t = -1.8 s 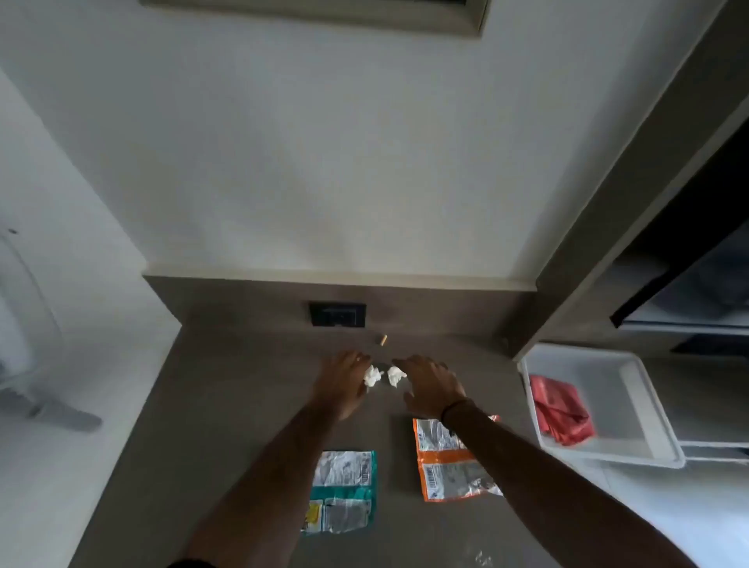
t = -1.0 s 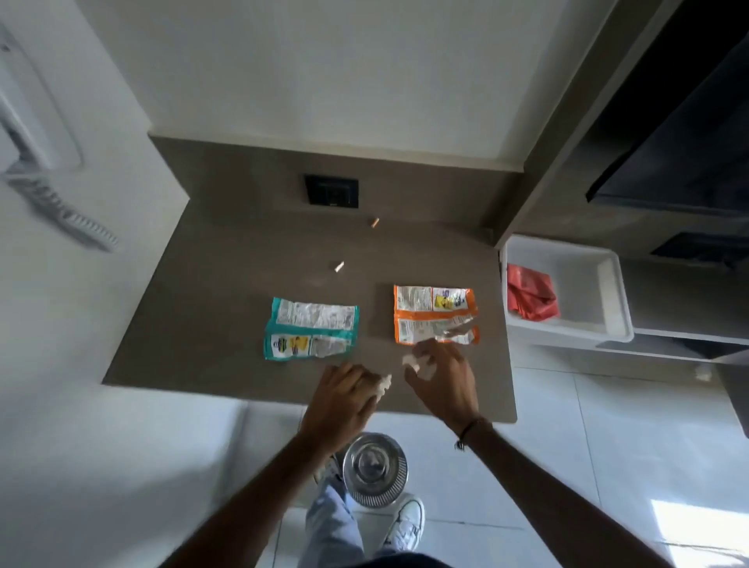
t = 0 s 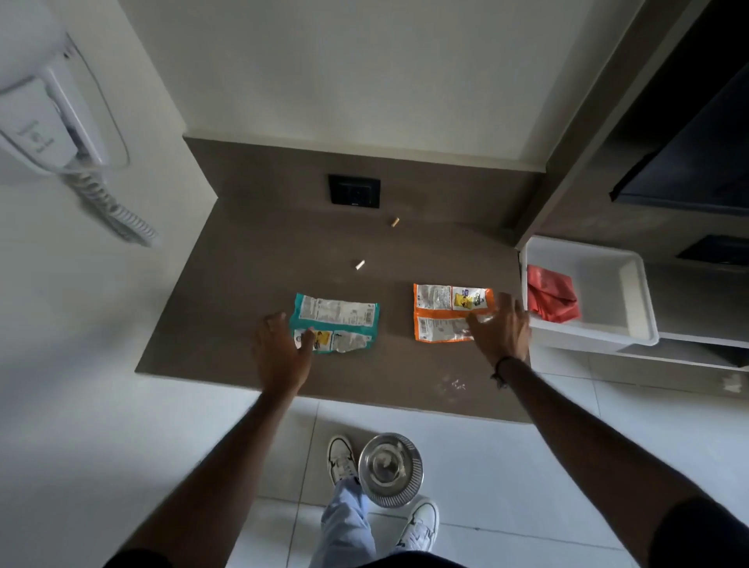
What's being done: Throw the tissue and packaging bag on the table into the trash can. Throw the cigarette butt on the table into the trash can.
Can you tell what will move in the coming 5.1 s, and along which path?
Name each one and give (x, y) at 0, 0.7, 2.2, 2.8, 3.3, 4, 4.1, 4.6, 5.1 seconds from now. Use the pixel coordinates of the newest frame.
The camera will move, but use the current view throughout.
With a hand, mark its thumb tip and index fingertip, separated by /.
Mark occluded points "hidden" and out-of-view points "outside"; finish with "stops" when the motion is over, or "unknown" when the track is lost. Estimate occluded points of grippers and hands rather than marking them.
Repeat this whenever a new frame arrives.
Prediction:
teal packaging bag: (335, 324) (360, 285) (400, 463) (387, 464) stops
orange packaging bag: (452, 313) (427, 313) hidden hidden hidden hidden hidden hidden hidden
orange-brown cigarette butt: (396, 221) (396, 221) (396, 221) (396, 221) (396, 221) (396, 240) (397, 250) hidden hidden
left hand: (309, 336)/(286, 322) (332, 280)/(342, 280) (374, 380)/(363, 346) (374, 380)/(365, 346) (352, 292)/(341, 280) (359, 265)/(358, 269) (360, 275)/(361, 278) (384, 396)/(389, 396) (385, 425)/(389, 421)
right hand: (471, 318)/(493, 303) (449, 311)/(458, 306) (433, 478)/(424, 468) (423, 472)/(420, 467) (404, 283)/(403, 272) (396, 239)/(399, 247) (398, 257)/(402, 263) (419, 400)/(418, 394) (438, 449)/(434, 440)

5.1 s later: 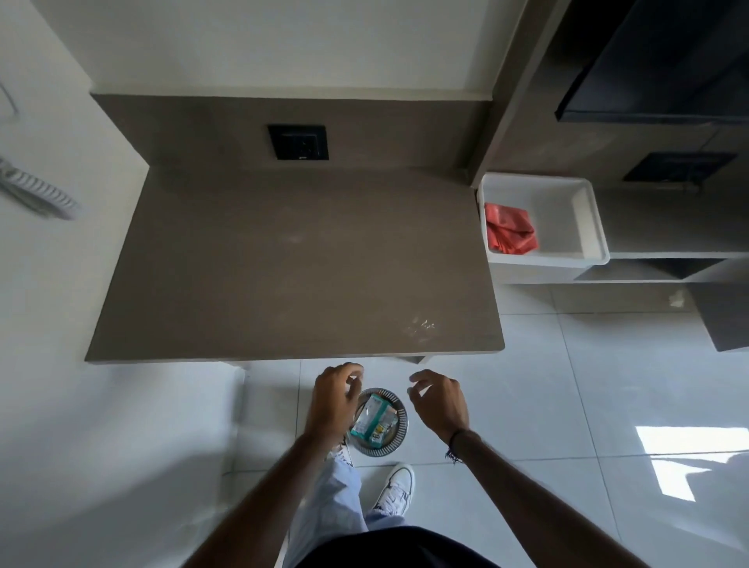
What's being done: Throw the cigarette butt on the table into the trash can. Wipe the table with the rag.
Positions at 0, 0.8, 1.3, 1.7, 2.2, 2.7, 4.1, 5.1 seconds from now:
red rag: (510, 228) (510, 228) (512, 221) (521, 201) (453, 240) (421, 266) (433, 281) (405, 259)
left hand: (359, 372)/(363, 367) (495, 213)/(493, 207) (538, 230)/(514, 216) (508, 175)/(513, 176) (427, 217)/(430, 211) (381, 258)/(402, 234) (416, 285)/(418, 257) (367, 280)/(358, 252)
right hand: (414, 387)/(410, 379) (530, 227)/(543, 228) (531, 240)/(525, 236) (538, 212)/(538, 217) (481, 220)/(479, 224) (446, 280)/(448, 254) (448, 270)/(461, 264) (390, 273)/(394, 250)

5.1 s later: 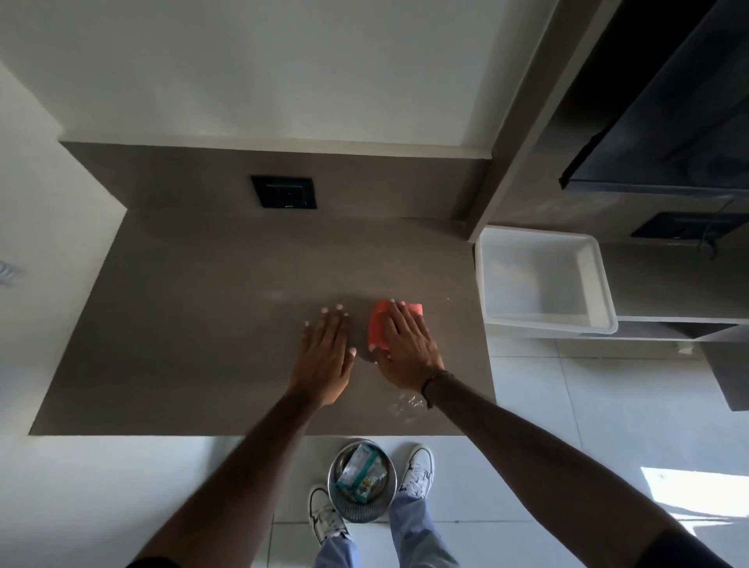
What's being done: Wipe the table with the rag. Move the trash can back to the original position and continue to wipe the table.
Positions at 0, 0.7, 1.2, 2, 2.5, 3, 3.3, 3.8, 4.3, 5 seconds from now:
red rag: (394, 322) (403, 326) (403, 326) (403, 326) (403, 326) (410, 346) (398, 430) (446, 382) (380, 395) (407, 384)
round metal trash can: (362, 480) (362, 480) (362, 480) (353, 538) (337, 516) (346, 499) (355, 493) (360, 498) (355, 500) (350, 501)
left hand: (350, 349)/(343, 316) (320, 467)/(321, 454) (338, 505)/(334, 498) (306, 555)/(304, 555) (292, 557)/(291, 552) (295, 539)/(298, 532) (305, 527)/(307, 522) (315, 526)/(309, 522) (307, 528)/(304, 526) (302, 518)/(311, 513)
right hand: (375, 346)/(382, 316) (353, 446)/(363, 434) (387, 487)/(403, 487) (400, 548)/(399, 554) (398, 402)/(404, 348) (417, 366)/(404, 329) (398, 456)/(384, 428) (439, 389)/(454, 395) (385, 419)/(381, 400) (397, 499)/(387, 483)

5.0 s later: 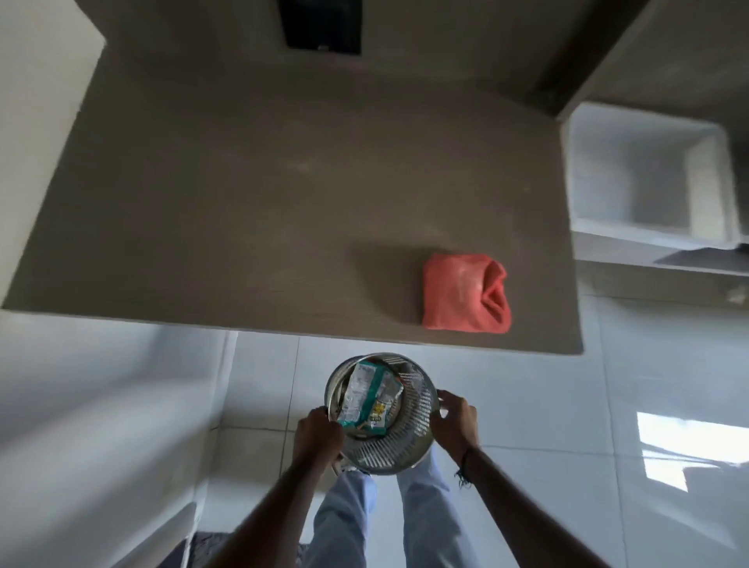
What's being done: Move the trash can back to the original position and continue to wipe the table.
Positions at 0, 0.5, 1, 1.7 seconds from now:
red rag: (466, 293) (466, 293) (466, 293) (473, 273)
left hand: (329, 425)/(337, 421) (340, 422)/(340, 416) (345, 433)/(354, 419) (487, 261)/(472, 232)
right hand: (436, 415)/(424, 398) (406, 406)/(399, 398) (421, 424)/(413, 413) (508, 250)/(513, 252)

